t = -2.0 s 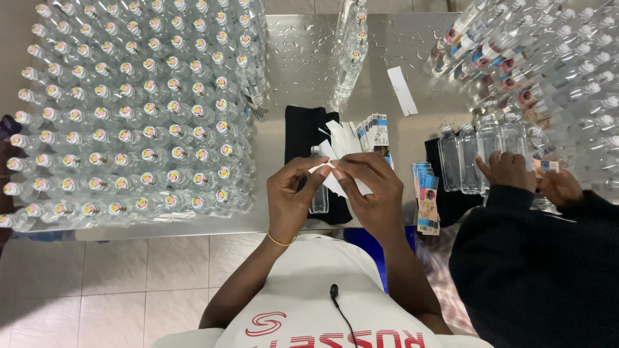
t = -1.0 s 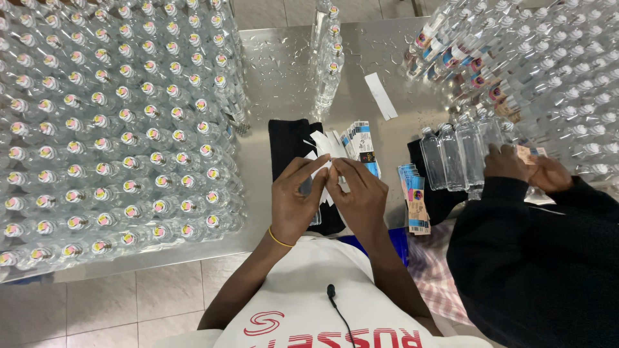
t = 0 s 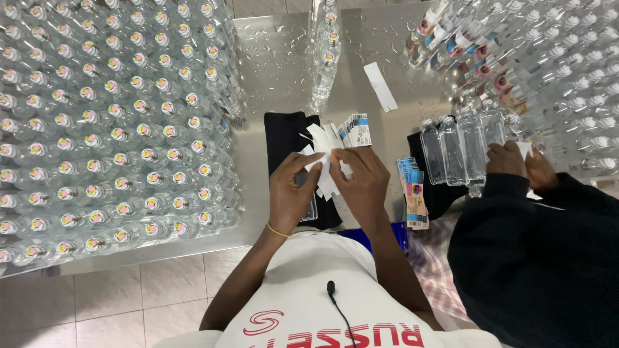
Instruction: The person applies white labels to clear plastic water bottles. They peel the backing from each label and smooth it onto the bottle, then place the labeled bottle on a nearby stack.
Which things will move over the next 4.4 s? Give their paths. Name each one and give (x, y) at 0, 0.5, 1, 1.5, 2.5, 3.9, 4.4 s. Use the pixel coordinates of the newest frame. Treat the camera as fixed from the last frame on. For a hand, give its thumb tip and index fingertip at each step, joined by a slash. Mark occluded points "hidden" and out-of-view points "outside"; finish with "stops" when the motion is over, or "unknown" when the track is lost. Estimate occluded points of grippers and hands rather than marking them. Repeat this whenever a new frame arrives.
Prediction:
blue and white printed label: (323, 171) (296, 201) (301, 191) (313, 185) (321, 183) (326, 175) (347, 159)
left hand: (319, 163)/(323, 154) (286, 173)/(287, 166) (304, 169)/(294, 160) (312, 169)/(303, 158) (313, 170)/(314, 169) (315, 165)/(318, 165) (339, 170)/(337, 165)
right hand: (334, 153)/(334, 151) (335, 168)/(333, 166) (336, 166)/(333, 163) (325, 177)/(322, 170) (326, 177)/(324, 171) (333, 174)/(333, 169) (347, 170)/(345, 164)

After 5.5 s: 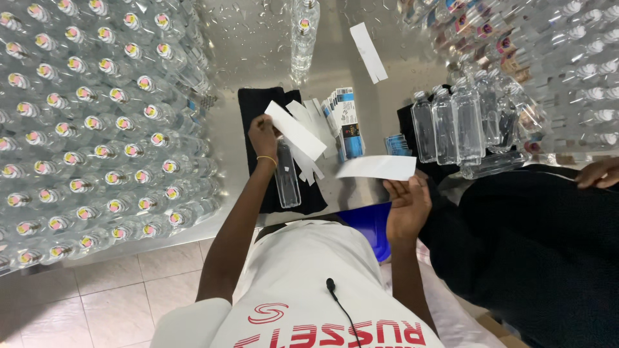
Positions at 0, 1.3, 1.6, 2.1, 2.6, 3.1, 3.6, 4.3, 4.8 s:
blue and white printed label: (377, 168) (354, 168) (327, 162) (284, 156) (278, 169) (282, 178) (286, 193) (288, 193) (291, 188)
left hand: (268, 118)/(269, 116) (299, 148)/(301, 145) (318, 182)/(313, 162) (271, 166)/(266, 172) (262, 175)/(260, 176) (272, 179)/(268, 183) (275, 195)/(271, 195) (280, 194)/(276, 196) (283, 195)/(284, 194)
right hand: (413, 181)/(411, 179) (374, 173)/(371, 169) (344, 167)/(339, 162) (313, 179)/(297, 183) (297, 170)/(298, 170) (296, 175)/(298, 177) (300, 190)/(301, 192) (298, 192)/(301, 193) (285, 198)/(300, 191)

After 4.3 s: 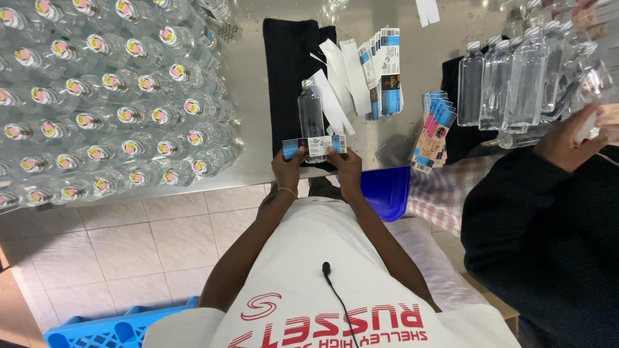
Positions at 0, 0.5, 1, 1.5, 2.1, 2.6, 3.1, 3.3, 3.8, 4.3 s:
blue and white printed label: (314, 146) (319, 141) (325, 155) (326, 156) (318, 122) (293, 119) (213, 35) (211, 34) hidden hidden
clear plastic bottle: (311, 121) (311, 119) (298, 136) (311, 127) (343, 96) (322, 100) (215, 25) stops
clear plastic bottle: (332, 10) (332, 10) (332, 10) (332, 10) (332, 10) (332, 10) (332, 10) (332, 10) outside (302, 100)
left hand: (305, 146)/(300, 147) (308, 148)/(308, 146) (309, 131)/(286, 117) (335, 139)/(310, 116) (335, 162)/(304, 120) (308, 137)/(286, 102) (284, 158)/(261, 136) (286, 154)/(268, 133) (294, 144)/(284, 123) (312, 119)/(289, 99)
right hand: (327, 145)/(327, 147) (316, 151)/(329, 145) (332, 169)/(365, 136) (308, 176)/(316, 141) (306, 140)/(314, 97) (291, 138)/(300, 95) (204, 46)/(212, 10) (203, 43)/outside outside (303, 101)/(312, 96)

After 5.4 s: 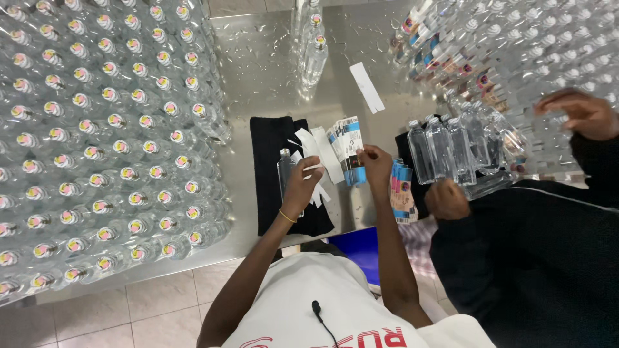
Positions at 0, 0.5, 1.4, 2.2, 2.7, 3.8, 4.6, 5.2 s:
blue and white printed label: (354, 150) (350, 144) (312, 184) (342, 177) (325, 196) (329, 201) (307, 195) (281, 185)
left hand: (322, 166)/(318, 157) (323, 174)/(319, 167) (305, 191)/(306, 189) (297, 189)/(289, 181) (306, 195)/(305, 187) (311, 202)/(311, 189) (264, 187)/(265, 180) (209, 192)/(209, 185)
right hand: (358, 151)/(361, 147) (348, 167)/(349, 164) (309, 199)/(315, 184) (381, 182)/(393, 173) (314, 203)/(324, 186) (336, 199)/(339, 181) (334, 203)/(336, 186) (354, 194)/(363, 174)

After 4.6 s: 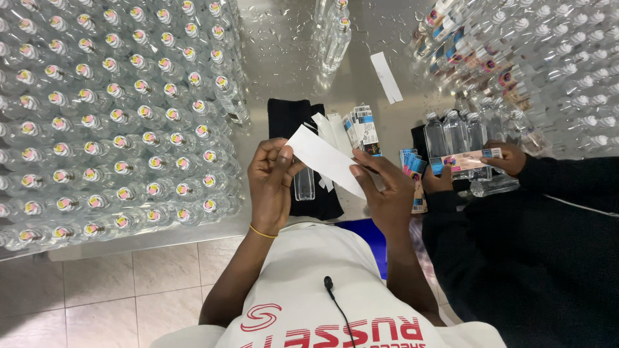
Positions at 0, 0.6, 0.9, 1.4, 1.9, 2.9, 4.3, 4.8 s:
blue and white printed label: (327, 159) (303, 146) (295, 144) (299, 160) (317, 164) (322, 155) (321, 165) (331, 164)
left hand: (285, 148)/(286, 144) (233, 146)/(233, 141) (218, 151)/(218, 143) (229, 170)/(157, 166) (298, 154)/(295, 141) (303, 162)/(300, 152) (318, 168)/(317, 163) (331, 167)/(327, 163)
right hand: (353, 168)/(356, 151) (374, 161)/(385, 141) (368, 152)/(380, 133) (359, 151)/(363, 134) (334, 159)/(333, 135) (315, 171)/(327, 148) (327, 168)/(322, 160) (335, 162)/(332, 156)

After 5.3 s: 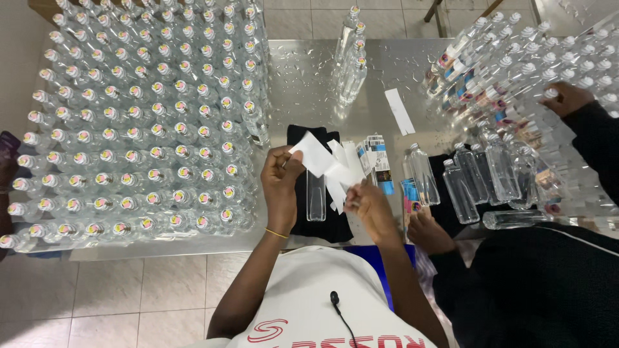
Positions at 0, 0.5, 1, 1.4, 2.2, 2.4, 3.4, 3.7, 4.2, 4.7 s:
clear plastic bottle: (316, 191) (316, 191) (316, 191) (316, 191) (316, 191) (316, 191) (316, 191) (316, 191) (316, 191) (308, 119)
blue and white printed label: (319, 159) (340, 189) (349, 193) (357, 198) (364, 167) (309, 182) (315, 204) stops
white backing strip: hidden hidden hidden (347, 195) (320, 116) stops
left hand: (296, 155)/(295, 153) (336, 173)/(337, 163) (355, 205)/(347, 176) (351, 182)/(359, 183) (324, 173)/(339, 184) (303, 184)/(306, 186) (306, 204)/(302, 207) stops
right hand: (355, 190)/(357, 193) (351, 181)/(355, 176) (351, 192)/(353, 188) (359, 195)/(362, 189) (357, 197)/(351, 187) (328, 212)/(317, 206) (325, 203)/(327, 207) (325, 203)/(326, 209) (325, 203)/(326, 209) (314, 205)/(333, 199)

